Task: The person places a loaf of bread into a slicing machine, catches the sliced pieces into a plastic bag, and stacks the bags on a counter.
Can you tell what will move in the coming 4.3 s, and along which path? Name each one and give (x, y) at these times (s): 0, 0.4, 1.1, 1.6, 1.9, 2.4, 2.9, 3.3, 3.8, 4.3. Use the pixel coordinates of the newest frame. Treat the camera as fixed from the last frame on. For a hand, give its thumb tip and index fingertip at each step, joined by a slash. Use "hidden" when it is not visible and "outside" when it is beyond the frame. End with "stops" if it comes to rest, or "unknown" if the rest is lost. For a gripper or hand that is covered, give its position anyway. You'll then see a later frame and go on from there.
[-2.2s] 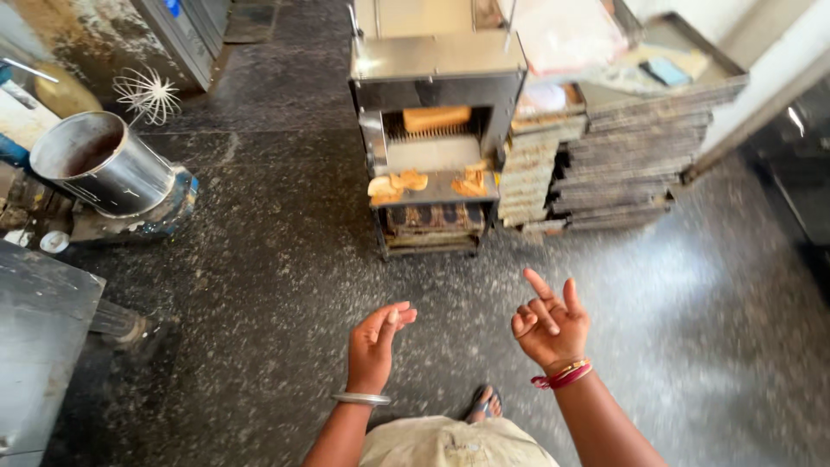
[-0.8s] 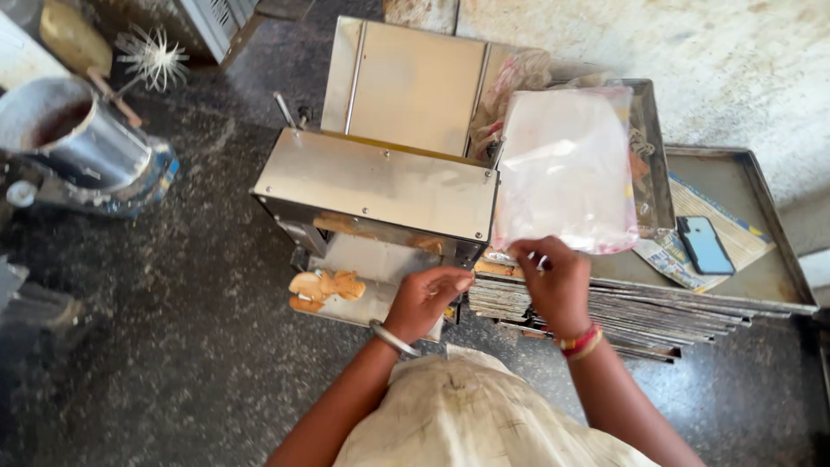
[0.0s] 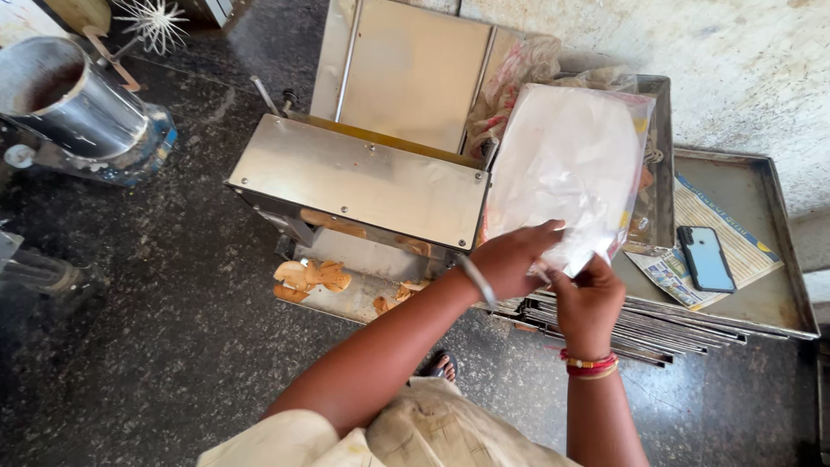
clear plastic bag: (571, 253) (570, 258) (558, 229) (598, 218) (588, 237) (538, 370) (517, 352) (308, 373) (286, 384) (327, 303)
left hand: (554, 283)/(574, 227) (535, 236)/(535, 240) (549, 235)/(543, 198) (557, 195)/(562, 195) (561, 205)/(557, 196) (530, 174)/(530, 172) (389, 242)/(399, 232) (285, 415)/(284, 383) (268, 391)/(255, 377) (280, 314)/(275, 306)
right hand: (544, 268)/(556, 260) (581, 303)/(604, 317) (572, 253)/(570, 233) (641, 289)/(623, 258) (634, 281)/(619, 253) (636, 434)/(608, 433) (579, 331)/(589, 336) (321, 383)/(329, 391) (326, 412)/(324, 402) (383, 314)/(373, 291)

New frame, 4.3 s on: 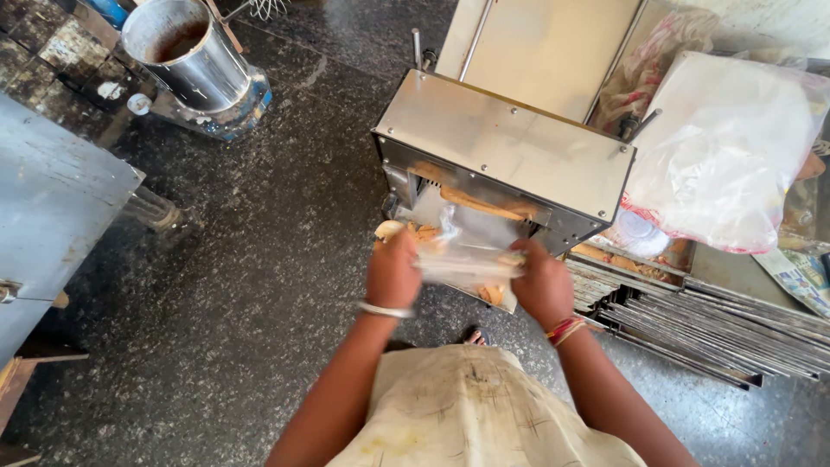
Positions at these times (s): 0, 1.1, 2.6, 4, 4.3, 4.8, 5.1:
clear plastic bag: (464, 257) (456, 242) (452, 243) (451, 253) (451, 254) (448, 258) (446, 262)
sliced bread loaf: (482, 206) hidden hidden (479, 219) (474, 216) (476, 219) (478, 222)
left hand: (420, 259)/(419, 250) (452, 210)/(459, 201) (453, 206)/(452, 204) (448, 219)/(443, 207) (448, 220)/(441, 203) (448, 225)/(440, 206) (447, 228)/(438, 207)
right hand: (517, 277)/(508, 253) (496, 223)/(510, 220) (487, 215)/(515, 214) (482, 222)/(497, 229) (482, 222)/(492, 218) (479, 231)/(501, 236) (477, 235)/(500, 243)

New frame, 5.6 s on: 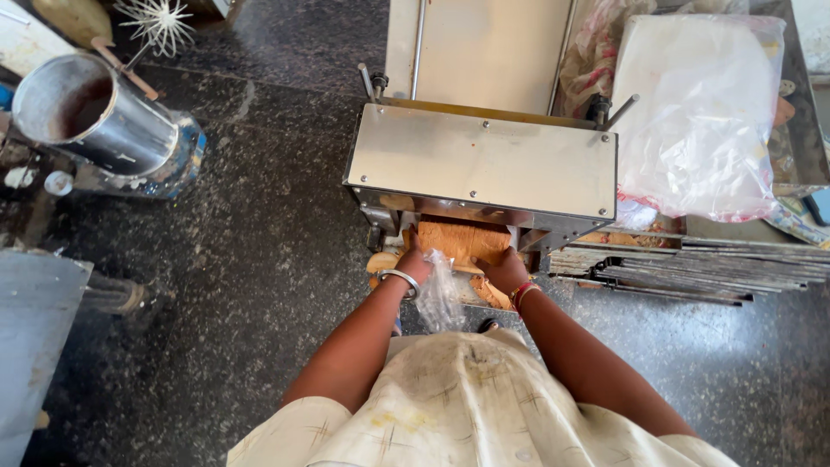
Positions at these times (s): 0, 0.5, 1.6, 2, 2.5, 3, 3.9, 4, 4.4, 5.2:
clear plastic bag: (438, 296) (424, 337) outside (377, 250) (390, 171) outside outside outside outside (432, 36)
sliced bread loaf: (463, 243) (483, 287) (418, 350) (448, 144) (433, 71) (389, 28) (389, 28) (389, 28) (389, 28) (398, 35)
left hand: (429, 264)/(410, 229) (432, 283)/(438, 268) (342, 415)/(392, 397) (389, 191)/(445, 118) (395, 108)/outside outside (346, 12)/outside (350, 33)/(336, 18) (357, 106)/(362, 91) (403, 126)/(367, 13)
right hand: (474, 261)/(498, 253) (502, 306)/(510, 308) (479, 328)/(444, 350) (501, 161)/(457, 181) (484, 143)/(486, 140) (447, 13)/(461, 35) (498, 69)/(510, 45) (493, 78)/(507, 51) (471, 110)/(481, 99) (496, 108)/(518, 24)

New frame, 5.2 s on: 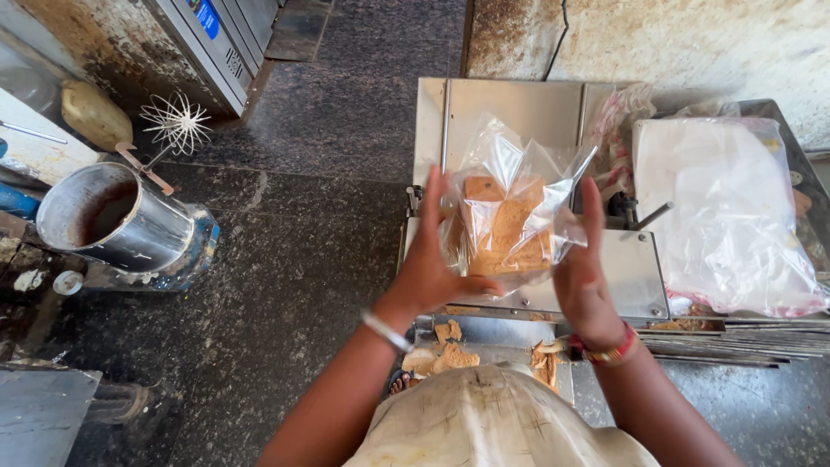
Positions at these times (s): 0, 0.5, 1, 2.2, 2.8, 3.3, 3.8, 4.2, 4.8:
clear plastic bag: (512, 208) (504, 237) (507, 254) outside outside hidden hidden hidden hidden
sliced bread loaf: (506, 231) (501, 237) (506, 254) outside outside hidden hidden hidden hidden
left hand: (493, 289)/(444, 185) (488, 313)/(468, 231) (481, 314)/(470, 248) outside outside unknown
right hand: (593, 279)/(584, 190) (527, 272)/(510, 245) (485, 316)/(493, 276) outside outside unknown

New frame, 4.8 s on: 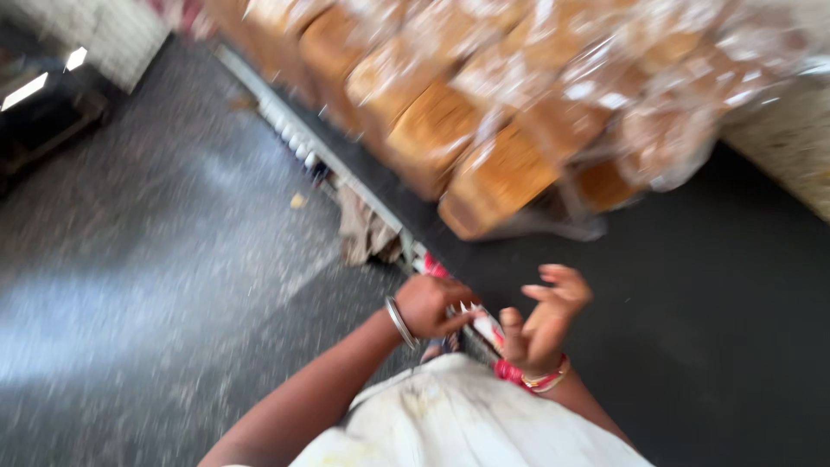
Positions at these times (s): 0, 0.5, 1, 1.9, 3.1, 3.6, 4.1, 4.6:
left hand: (476, 314)/(474, 303) (215, 449)/(226, 438) outside outside outside outside outside outside
right hand: (507, 301)/(529, 278) (238, 420)/(229, 413) outside outside outside outside outside outside

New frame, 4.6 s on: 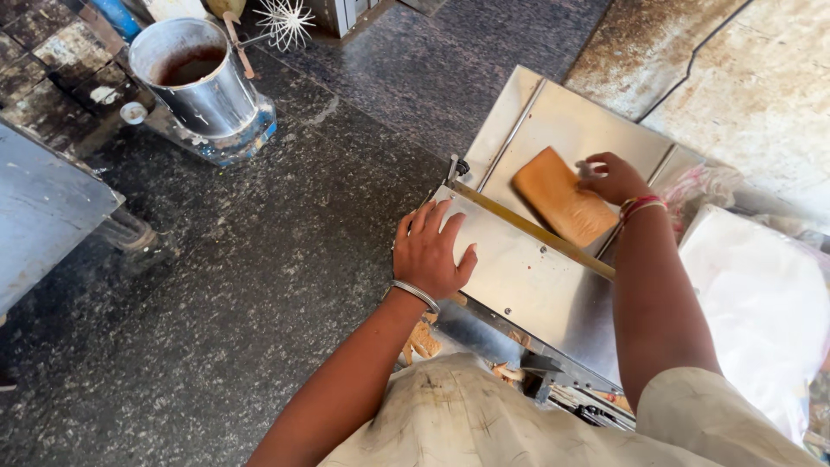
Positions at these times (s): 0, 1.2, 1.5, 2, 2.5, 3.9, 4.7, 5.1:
unsliced bread loaf: (564, 197) hidden hidden hidden hidden (542, 198) (601, 198) (525, 215)
left hand: (470, 246)/(460, 213) (474, 240)/(464, 209) (474, 239)/(465, 209) (474, 241)/(465, 212) (473, 242)/(465, 213) (476, 238)/(469, 211) (488, 232)/(476, 202) (481, 236)/(461, 172)
right hand: (579, 185)/(587, 165) (534, 202)/(529, 200) (521, 230)/(495, 212) (510, 229)/(493, 223) (519, 222)/(508, 224) (557, 194)/(554, 174) (642, 181)/(657, 137) (561, 194)/(552, 160)

